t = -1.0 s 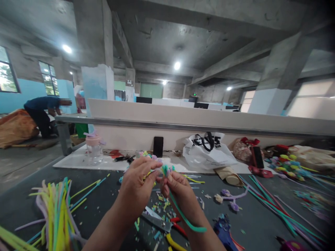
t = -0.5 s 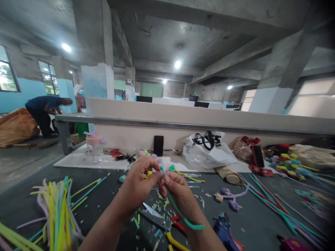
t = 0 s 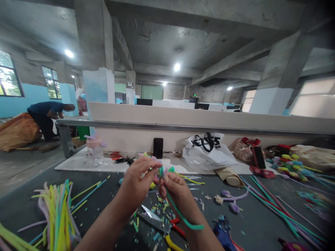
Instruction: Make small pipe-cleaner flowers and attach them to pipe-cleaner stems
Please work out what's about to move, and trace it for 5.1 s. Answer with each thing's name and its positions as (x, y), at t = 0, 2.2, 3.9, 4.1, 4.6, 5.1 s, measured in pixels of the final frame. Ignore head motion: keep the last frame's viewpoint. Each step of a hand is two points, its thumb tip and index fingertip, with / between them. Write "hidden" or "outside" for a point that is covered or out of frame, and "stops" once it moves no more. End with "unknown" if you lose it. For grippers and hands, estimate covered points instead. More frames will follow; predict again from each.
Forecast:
right hand: (165, 175)/(161, 186) (167, 178)/(164, 192) (160, 180)/(156, 186) (162, 177)/(159, 187) (167, 176)/(162, 189) (165, 184)/(158, 185)

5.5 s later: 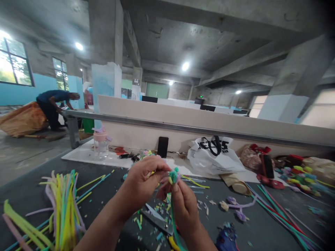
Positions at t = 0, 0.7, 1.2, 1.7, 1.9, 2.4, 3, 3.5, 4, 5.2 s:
left hand: (165, 172)/(170, 175) (169, 174)/(175, 174) (169, 175)/(177, 170) (169, 174)/(169, 181) (168, 174)/(168, 182) (165, 171)/(169, 174) (166, 172)/(174, 171) (167, 172)/(171, 172) (165, 173)/(165, 178) (170, 172)/(168, 175)
right hand: (174, 184)/(163, 196) (178, 179)/(175, 196) (180, 177)/(176, 193) (177, 177)/(175, 194) (177, 177)/(175, 194) (176, 180)/(174, 194) (175, 179)/(173, 194) (176, 177)/(173, 191) (173, 178)/(170, 191) (174, 179)/(169, 196)

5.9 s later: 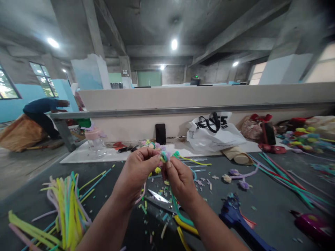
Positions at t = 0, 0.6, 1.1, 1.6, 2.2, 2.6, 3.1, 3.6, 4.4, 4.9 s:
teal and lilac pipe-cleaner flower with green stem: (165, 158) (165, 159) (163, 158) (165, 159) (165, 157) (165, 157) (170, 152) (162, 153) (160, 149) (171, 156)
left hand: (163, 159)/(162, 160) (163, 158)/(162, 164) (161, 161)/(159, 165) (161, 161)/(160, 163) (160, 162)/(161, 165) (156, 153)/(155, 155) (169, 159)/(171, 174) (166, 156)/(167, 169) (162, 151)/(165, 157) (170, 159)/(169, 171)
right hand: (166, 164)/(165, 178) (167, 161)/(165, 177) (167, 160)/(165, 175) (165, 164)/(164, 178) (167, 161)/(166, 177) (170, 157)/(168, 171) (171, 159)/(170, 169) (167, 164)/(162, 164) (171, 172)/(164, 173) (191, 156)/(183, 152)

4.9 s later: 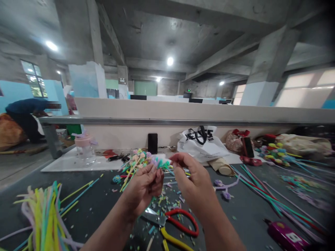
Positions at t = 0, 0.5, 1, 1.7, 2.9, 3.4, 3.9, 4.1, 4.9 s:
teal and lilac pipe-cleaner flower with green stem: (160, 164) (160, 166) (162, 166) (160, 166) (160, 167) (161, 166) (158, 167) (158, 173) (154, 178)
left hand: (159, 167)/(157, 179) (162, 167)/(163, 175) (161, 168)/(163, 179) (160, 169)/(162, 179) (160, 170)/(160, 180) (160, 168)/(160, 179) (158, 170)/(157, 180) (155, 176)/(153, 185) (154, 184)/(149, 191)
right hand: (177, 165)/(170, 161) (170, 167)/(166, 165) (172, 165)/(169, 165) (170, 169)/(169, 173) (168, 170)/(166, 173) (169, 168)/(167, 172) (168, 168)/(164, 170) (170, 168)/(165, 170) (163, 177)/(162, 185)

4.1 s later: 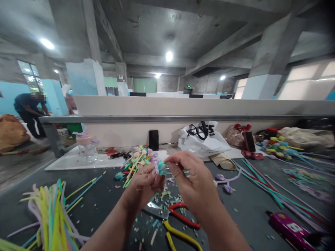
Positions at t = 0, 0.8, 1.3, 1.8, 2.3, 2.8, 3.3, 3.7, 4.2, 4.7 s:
teal and lilac pipe-cleaner flower with green stem: (160, 168) (156, 173) (137, 182) (123, 193) (124, 195) (125, 200) (128, 192) (130, 197) (128, 195) (130, 191)
left hand: (157, 171)/(156, 180) (157, 179)/(152, 186) (137, 190)/(134, 195) (127, 201)/(118, 208) (128, 204)/(118, 211) (127, 207)/(122, 212) (126, 200)/(124, 206) (129, 203)/(127, 208) (127, 202)/(124, 207) (129, 197)/(127, 202)
right hand: (172, 163)/(167, 165) (166, 171)/(165, 179) (157, 179)/(154, 185) (133, 193)/(130, 197) (135, 192)/(130, 195) (136, 193)/(130, 197) (138, 194)/(134, 197) (138, 195)/(133, 199) (135, 195)/(133, 198) (140, 189)/(136, 191)

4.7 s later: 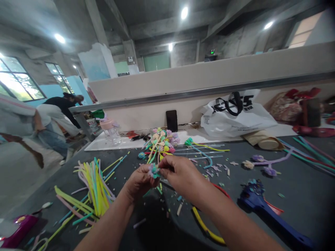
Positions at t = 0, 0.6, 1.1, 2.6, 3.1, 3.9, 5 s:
teal and lilac pipe-cleaner flower with green stem: (154, 171) (157, 171) (157, 169) (155, 180) (159, 176) (167, 184) (174, 198)
left hand: (153, 176)/(152, 181) (156, 175)/(157, 180) (157, 174)/(158, 173) (154, 185)/(156, 187) (157, 179)/(153, 186) (163, 189)/(162, 199) (172, 203)/(175, 213)
right hand: (163, 170)/(160, 172) (165, 170)/(162, 172) (165, 170)/(162, 171) (166, 176)/(160, 181) (165, 166)/(159, 170) (173, 179)/(170, 175) (174, 196)/(171, 192)

